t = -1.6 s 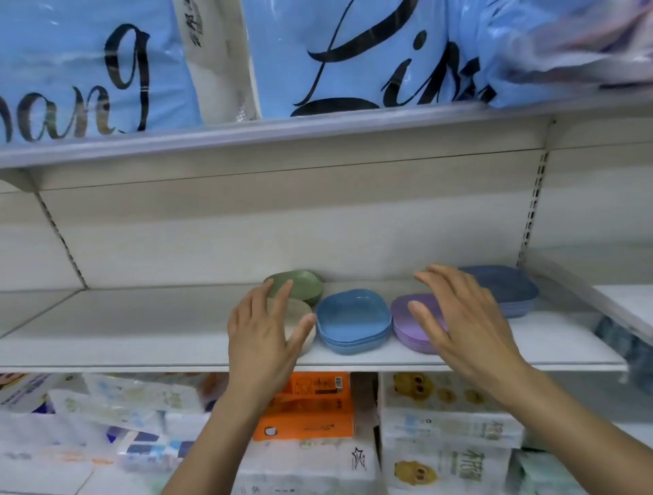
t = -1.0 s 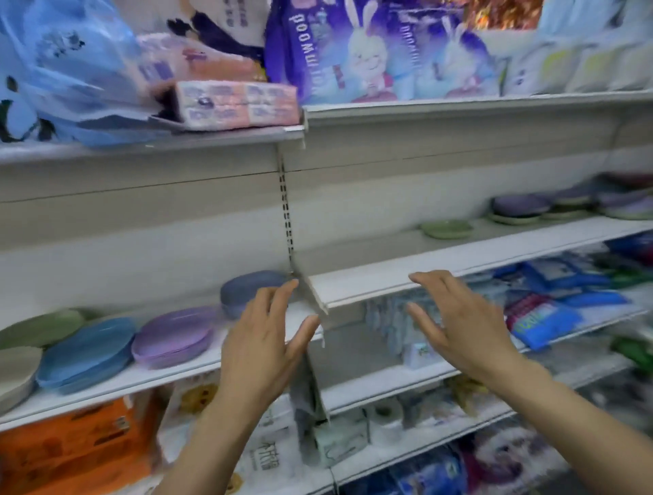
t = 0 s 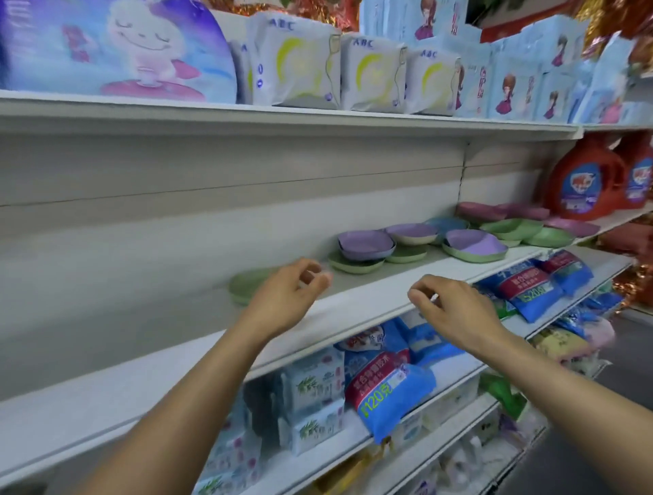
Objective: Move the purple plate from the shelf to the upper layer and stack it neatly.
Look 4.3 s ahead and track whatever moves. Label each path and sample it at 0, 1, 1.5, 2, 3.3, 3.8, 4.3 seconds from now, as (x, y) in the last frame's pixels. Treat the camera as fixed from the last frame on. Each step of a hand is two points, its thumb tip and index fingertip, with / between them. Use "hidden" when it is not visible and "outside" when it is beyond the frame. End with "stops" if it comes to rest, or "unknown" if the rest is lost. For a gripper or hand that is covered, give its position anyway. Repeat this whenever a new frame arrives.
purple plate: (365, 242) (368, 240) (366, 237) (348, 234) hidden hidden hidden
purple plate: (412, 232) (409, 231) (412, 229) (385, 219) outside outside outside
left hand: (331, 271)/(325, 270) (350, 250)/(329, 249) (331, 234)/(325, 236) (316, 247)/(316, 242) unknown
right hand: (412, 292)/(415, 302) (421, 229)/(435, 227) (430, 219)/(440, 218) (416, 212)/(410, 218) outside outside outside

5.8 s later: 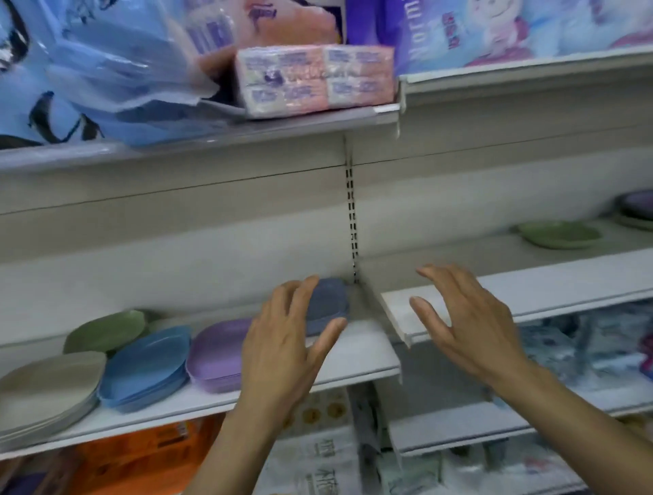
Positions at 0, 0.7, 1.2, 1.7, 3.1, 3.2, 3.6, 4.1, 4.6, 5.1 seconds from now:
purple plate: (640, 201) (640, 201) (640, 201) (646, 206) (636, 193) (646, 205) (649, 275) (515, 324) (240, 384) (95, 382)
purple plate: outside outside outside outside outside outside outside outside (360, 313) (242, 327)
left hand: (340, 317)/(316, 279) outside outside outside/(624, 191) (634, 177)/(613, 182) outside/(629, 191) (651, 245)/(636, 247) (497, 313)/(497, 311) (188, 385)/(195, 374) (33, 398)/(43, 382)
right hand: (418, 298)/(420, 274) outside outside outside outside outside outside outside (393, 321)/(389, 323) (273, 328)/(275, 332)

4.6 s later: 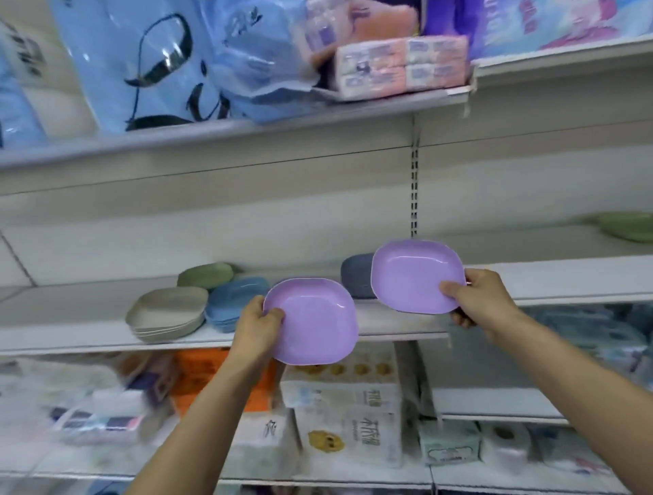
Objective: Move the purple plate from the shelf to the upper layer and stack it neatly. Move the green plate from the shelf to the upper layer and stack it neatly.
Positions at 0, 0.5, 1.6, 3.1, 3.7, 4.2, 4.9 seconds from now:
purple plate: (311, 320) (205, 301) (290, 288) hidden hidden hidden hidden
purple plate: (417, 277) (311, 280) (311, 292) hidden hidden hidden hidden
left hand: (275, 312)/(280, 306) (174, 304)/(178, 296) (264, 275)/(260, 285) outside outside outside outside/(634, 185)
right hand: (447, 286)/(443, 288) (338, 285)/(338, 289) (362, 281)/(368, 268) outside outside outside outside

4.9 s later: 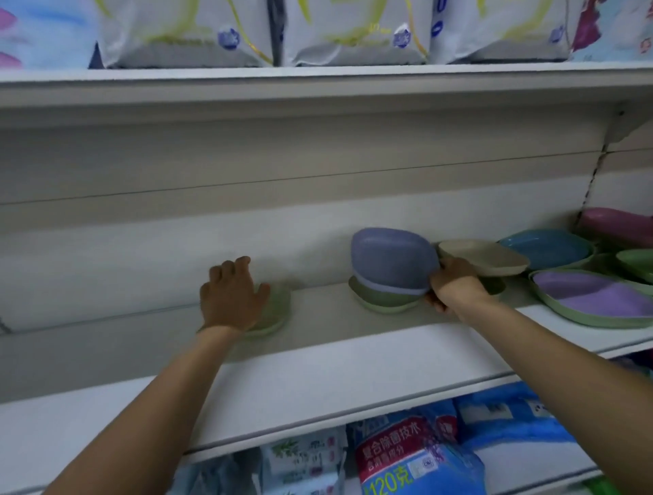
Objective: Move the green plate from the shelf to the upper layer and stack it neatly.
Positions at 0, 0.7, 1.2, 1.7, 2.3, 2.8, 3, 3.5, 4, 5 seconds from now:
periwinkle blue plate: (395, 261) (341, 305) (202, 472) outside outside outside outside stops
green plate: (257, 309) (227, 321) outside outside outside outside outside outside outside outside
left hand: (265, 282)/(243, 258) (154, 333)/(161, 322) outside outside outside outside outside outside outside outside
right hand: (437, 270)/(428, 282) (377, 319)/(371, 326) outside outside outside outside outside outside outside outside

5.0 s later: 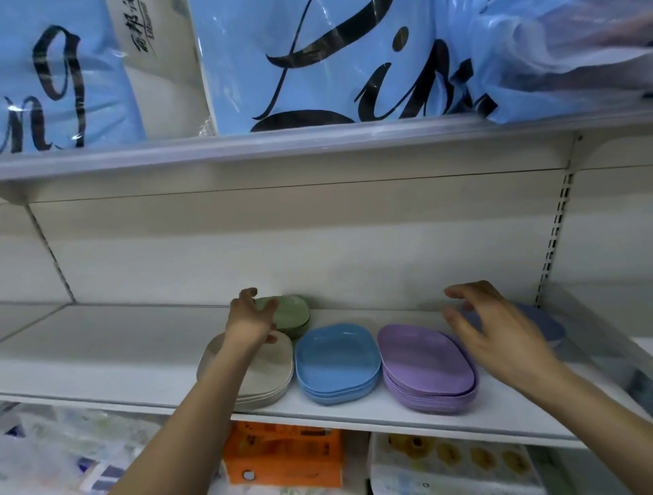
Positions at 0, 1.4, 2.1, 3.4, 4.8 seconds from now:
green plate: (284, 311) hidden hidden hidden (263, 308)

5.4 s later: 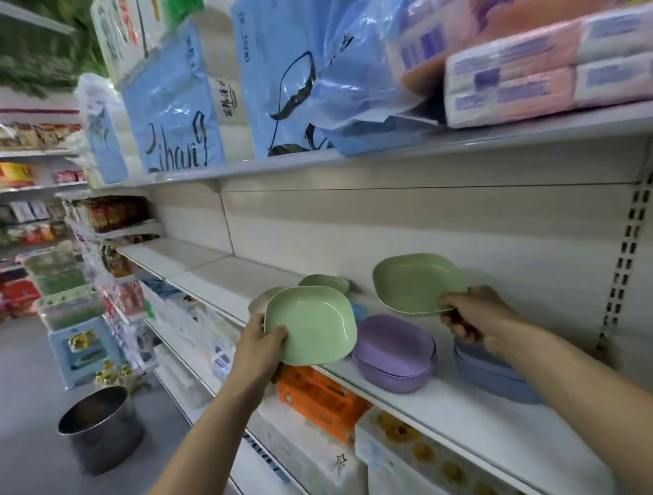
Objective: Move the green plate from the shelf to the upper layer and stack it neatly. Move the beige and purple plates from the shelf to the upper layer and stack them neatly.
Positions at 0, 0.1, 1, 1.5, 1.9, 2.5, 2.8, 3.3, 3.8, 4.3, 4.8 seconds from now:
green plate: (310, 326) (295, 312) (259, 276) (269, 272) (307, 261) (309, 276) (309, 276) hidden hidden hidden hidden
green plate: (419, 285) (400, 281) (316, 278) (301, 277) (301, 277) hidden hidden hidden hidden hidden hidden
left hand: (277, 330)/(280, 320) (264, 315)/(267, 310) (238, 274)/(241, 274) (245, 267)/(251, 265) (286, 254)/(290, 259) (313, 269)/(321, 256) (371, 322)/(379, 278) unknown
right hand: (441, 301)/(443, 308) (419, 294)/(419, 302) (328, 277)/(325, 286) (317, 263)/(327, 263) (334, 268)/(343, 261) (362, 274)/(383, 258) (453, 353)/(493, 325) unknown

